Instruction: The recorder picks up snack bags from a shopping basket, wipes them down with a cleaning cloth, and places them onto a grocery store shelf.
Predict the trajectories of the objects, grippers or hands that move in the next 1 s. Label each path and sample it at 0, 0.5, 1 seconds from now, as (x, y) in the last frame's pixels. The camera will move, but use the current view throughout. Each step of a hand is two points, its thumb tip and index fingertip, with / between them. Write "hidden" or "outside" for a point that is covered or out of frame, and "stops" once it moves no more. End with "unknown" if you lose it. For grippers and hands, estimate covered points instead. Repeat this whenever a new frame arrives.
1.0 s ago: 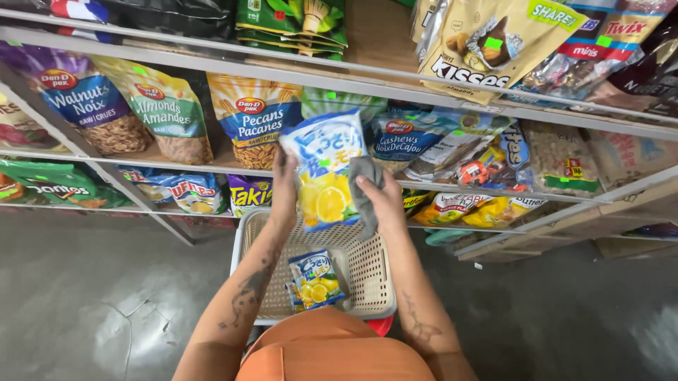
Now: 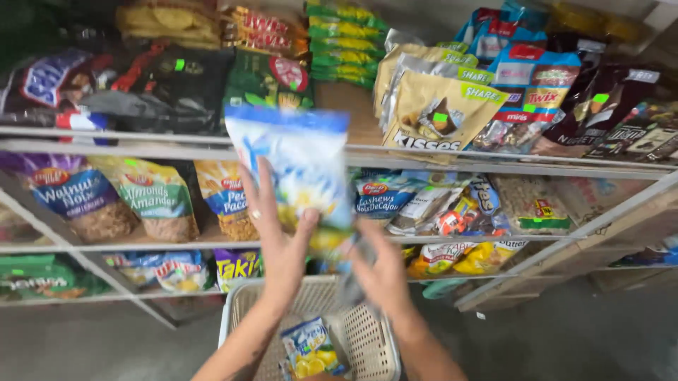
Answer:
blue and white lemon candy bag: (297, 180) (325, 92) (331, 109)
gray cleaning cloth: (354, 273) (370, 152) (404, 150)
left hand: (314, 211)/(250, 163) (315, 80)/(290, 51) (310, 96)/(303, 95)
right hand: (345, 247)/(357, 214) (361, 107)/(350, 90) (361, 117)/(362, 123)

